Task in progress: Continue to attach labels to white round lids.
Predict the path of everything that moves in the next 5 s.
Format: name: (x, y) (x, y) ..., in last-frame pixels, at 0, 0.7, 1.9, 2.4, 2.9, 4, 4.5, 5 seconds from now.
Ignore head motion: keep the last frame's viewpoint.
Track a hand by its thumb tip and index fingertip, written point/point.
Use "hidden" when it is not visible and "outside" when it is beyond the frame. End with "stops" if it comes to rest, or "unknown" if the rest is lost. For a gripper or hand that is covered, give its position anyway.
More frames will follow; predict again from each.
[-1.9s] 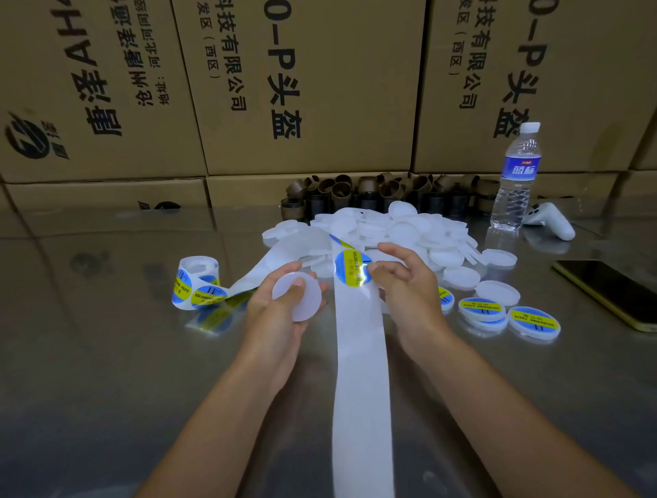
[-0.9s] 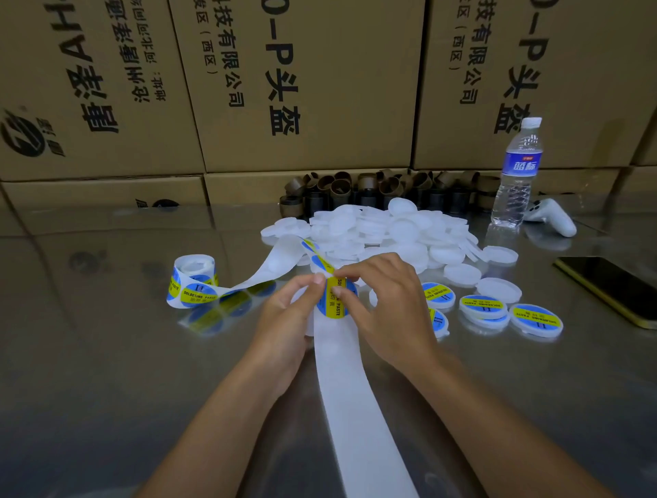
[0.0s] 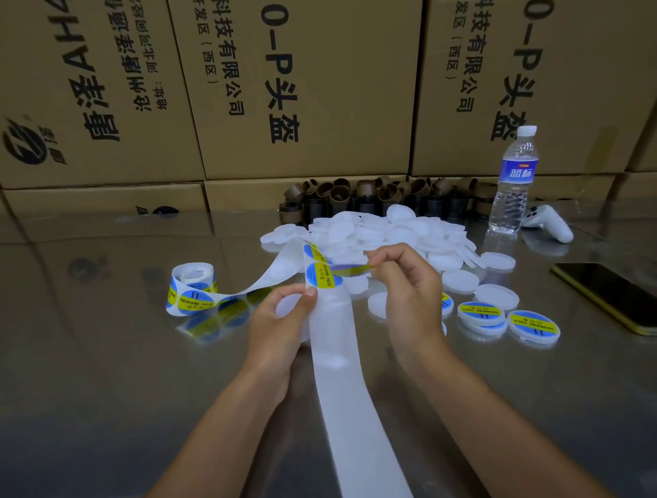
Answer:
label roll with long backing strip: (331, 310) (335, 343) stops
white round lid: (295, 313) (311, 306) (321, 306) (321, 305) (327, 306) (340, 293) (332, 288) (335, 281)
round blue and yellow label: (350, 270) (324, 285) (321, 305) (321, 305) (327, 306) (340, 293) (332, 288) (335, 281)
left hand: (314, 286)/(317, 287) (285, 265)/(325, 265) (307, 272)/(335, 270) (330, 293)/(338, 269) (327, 286)/(344, 273) (341, 294)/(344, 284) (336, 298)/(337, 278) (322, 285)/(332, 275)
right hand: (373, 265)/(366, 268) (332, 280)/(341, 280) (327, 297)/(338, 297) (329, 294)/(336, 296) (342, 276)/(360, 282) (351, 273)/(349, 278) (333, 284)/(337, 272) (333, 292)/(340, 259)

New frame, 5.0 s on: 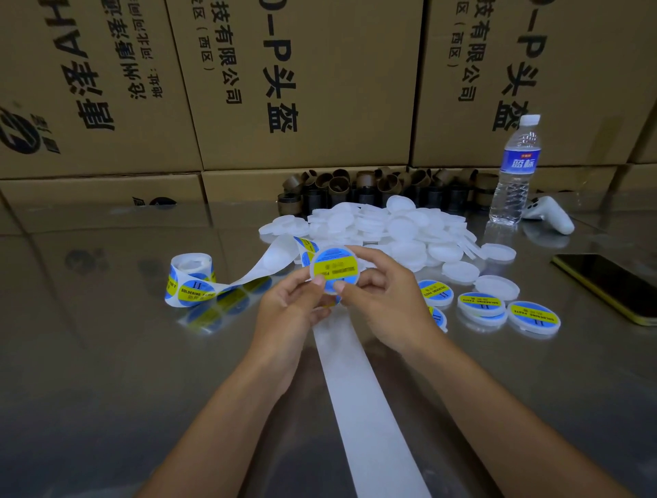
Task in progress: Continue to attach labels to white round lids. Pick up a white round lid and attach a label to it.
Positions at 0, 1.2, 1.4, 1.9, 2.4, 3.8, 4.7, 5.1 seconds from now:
white round lid: (335, 270) (487, 301) stops
white round lid: hidden (385, 296) (373, 273) (330, 283) (303, 288) (302, 299) (305, 302) (306, 307)
round blue and yellow label: (335, 270) (487, 300) stops
round blue and yellow label: hidden (328, 292) (328, 292) (328, 292) (328, 292) (336, 286) (341, 293) (340, 301)
left hand: (321, 275)/(331, 265) (314, 283)/(324, 272) (314, 282)/(324, 272) (305, 251)/(331, 261) (308, 269)/(313, 257) (328, 282)/(333, 269) (330, 276)/(338, 274) (329, 282)/(334, 285)
right hand: (332, 281)/(340, 248) (380, 296)/(378, 298) (385, 263)/(381, 271) (350, 264)/(339, 266) (347, 291)/(341, 268) (338, 282)/(334, 257) (343, 281)/(347, 277) (350, 287)/(349, 286)

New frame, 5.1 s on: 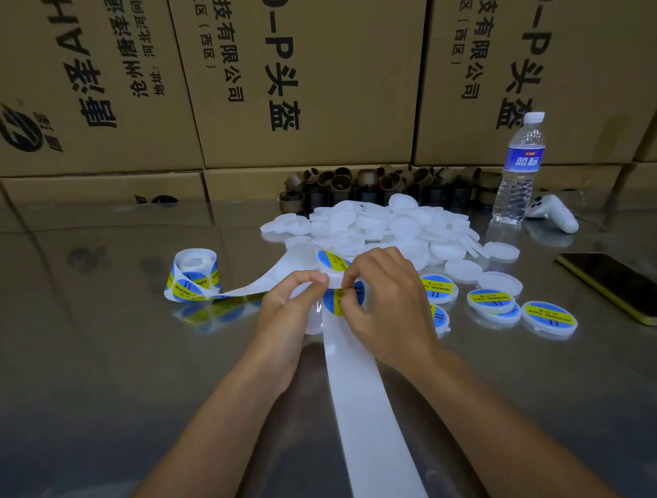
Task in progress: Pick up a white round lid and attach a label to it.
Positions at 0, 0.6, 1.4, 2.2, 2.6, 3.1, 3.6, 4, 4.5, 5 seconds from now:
label roll with long backing strip: (338, 324) (335, 307) (332, 322) stops
white round lid: (308, 305) (296, 305) (312, 292) (318, 289) (320, 289) (322, 290) (329, 296) (327, 293) (334, 278) (329, 272)
round blue and yellow label: (342, 299) (376, 261) (325, 275) (318, 288) (320, 288) (322, 290) (329, 296) (327, 293) (334, 278) (329, 272)
round blue and yellow label: (334, 261) (328, 276) hidden hidden hidden hidden hidden hidden hidden hidden
left hand: (330, 280)/(336, 283) (314, 281)/(315, 280) (283, 251)/(324, 254) (296, 253)/(329, 255) (329, 276)/(333, 252) (330, 276)/(337, 256) (324, 267)/(343, 259) (318, 263)/(341, 255) (328, 270)/(338, 274) (332, 280)/(332, 268)
right hand: (352, 285)/(351, 284) (364, 268)/(361, 263) (335, 265)/(342, 267) (326, 277)/(337, 279) (328, 276)/(338, 281) (332, 280)/(340, 281) (331, 267)/(356, 284) (331, 268)/(320, 289) (336, 270)/(337, 271) (336, 273)/(339, 252)

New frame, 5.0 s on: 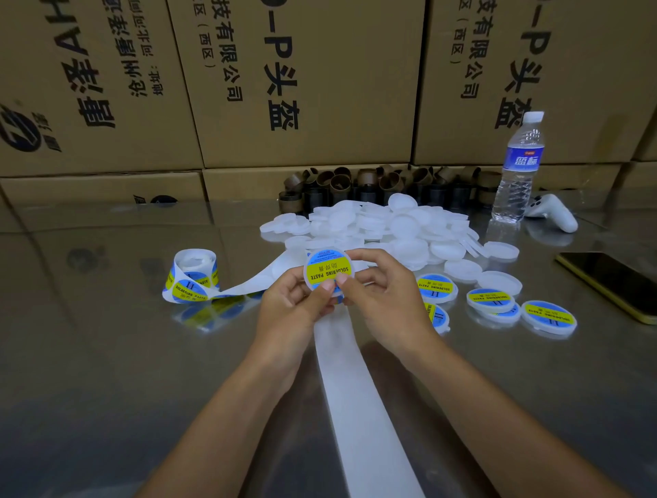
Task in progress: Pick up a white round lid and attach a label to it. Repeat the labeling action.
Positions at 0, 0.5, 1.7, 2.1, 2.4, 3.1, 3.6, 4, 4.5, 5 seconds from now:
label roll with long backing strip: (333, 321) (333, 321) (333, 321) (333, 321) (333, 321) (333, 321) (333, 321) (346, 318) (329, 315) (323, 321)
white round lid: (328, 272) (343, 262) (437, 280) stops
white round lid: hidden hidden (383, 276) (367, 272) (360, 254) (302, 284) (299, 287) (298, 289) stops
round blue and yellow label: (328, 272) (343, 261) (437, 279) stops
left hand: (332, 280)/(332, 268) (330, 276)/(332, 262) (318, 277)/(328, 269) (319, 278)/(329, 271) (312, 277)/(320, 269) (308, 267)/(314, 254) (303, 269)/(308, 254) (304, 273)/(307, 257) (320, 273)/(323, 266) (318, 272)/(332, 277)
right hand: (336, 273)/(339, 252) (351, 265)/(353, 243) (373, 269)/(370, 262) (357, 261)/(354, 261) (381, 249)/(369, 261) (349, 281)/(347, 262) (339, 287)/(324, 275) (339, 275)/(340, 270) (339, 273)/(336, 258) (331, 281)/(332, 268)

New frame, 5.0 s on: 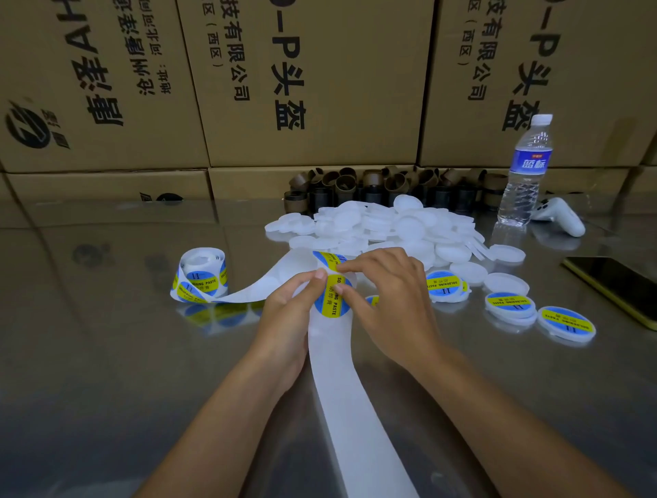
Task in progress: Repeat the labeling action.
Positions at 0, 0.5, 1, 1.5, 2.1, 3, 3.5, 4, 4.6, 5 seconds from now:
white round lid: (301, 292) (297, 292) (293, 293) (279, 289) (316, 288) (317, 286) (323, 291) (329, 292) (337, 273) (340, 273)
round blue and yellow label: (332, 296) (330, 298) (328, 306) (352, 247) (313, 278) (316, 285) (323, 291) (329, 292) (337, 273) (340, 273)
left hand: (324, 272)/(338, 277) (319, 270)/(333, 276) (317, 281)/(323, 276) (296, 260)/(295, 260) (278, 248)/(326, 252) (325, 267)/(330, 251) (330, 268)/(338, 255) (322, 261)/(343, 255) (335, 273)/(345, 266) (353, 287)/(348, 263)
right hand: (337, 282)/(338, 269) (338, 281)/(339, 282) (327, 296)/(325, 296) (375, 237)/(360, 244) (327, 275)/(330, 271) (331, 278)/(333, 278) (337, 273)/(341, 284) (333, 264)/(340, 283) (339, 263)/(345, 264) (357, 254)/(355, 262)

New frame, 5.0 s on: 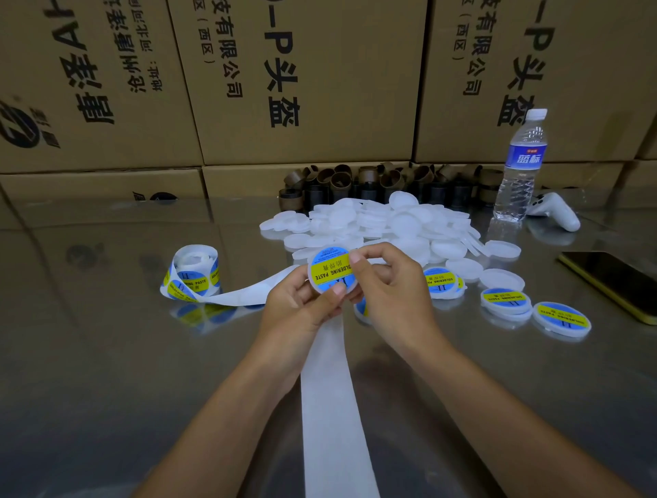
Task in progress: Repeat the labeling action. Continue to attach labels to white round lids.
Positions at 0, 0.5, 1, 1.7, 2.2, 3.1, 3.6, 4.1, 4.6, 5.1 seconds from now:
label roll with long backing strip: (328, 333) (328, 333) (328, 333) (328, 333) (328, 333) (328, 333) (328, 333) (328, 333) (328, 333) (350, 298)
white round lid: (439, 280) (439, 280) (452, 277) (464, 273) (486, 272) stops
white round lid: (333, 271) (335, 264) (407, 289) (452, 296) (487, 302) (482, 299) stops
white round lid: hidden hidden hidden hidden (413, 261) (404, 239) (333, 278) (313, 289) (295, 287) (297, 292)
white round lid with label: (363, 309) (363, 309) (363, 309) (398, 300) (415, 300) (438, 299) stops
round blue and yellow label: (439, 279) (439, 279) (452, 276) (464, 272) (486, 271) stops
round blue and yellow label: (333, 271) (335, 263) (407, 287) (452, 295) (487, 301) (482, 297) stops
left hand: (346, 285)/(342, 261) (316, 264)/(331, 257) (307, 273)/(313, 260) (306, 273)/(313, 259) (307, 271)/(315, 261) (313, 275)/(322, 264) (314, 259)/(334, 249) (308, 266)/(327, 251) (281, 254)/(299, 247) (294, 261)/(303, 258)
right hand: (351, 252)/(348, 260) (340, 262)/(342, 242) (419, 280)/(428, 277) (398, 290)/(391, 266) (427, 271)/(428, 248) (412, 230)/(413, 230) (329, 292)/(335, 283) (312, 310)/(318, 289) (347, 289)/(339, 264) (362, 265)/(366, 250)

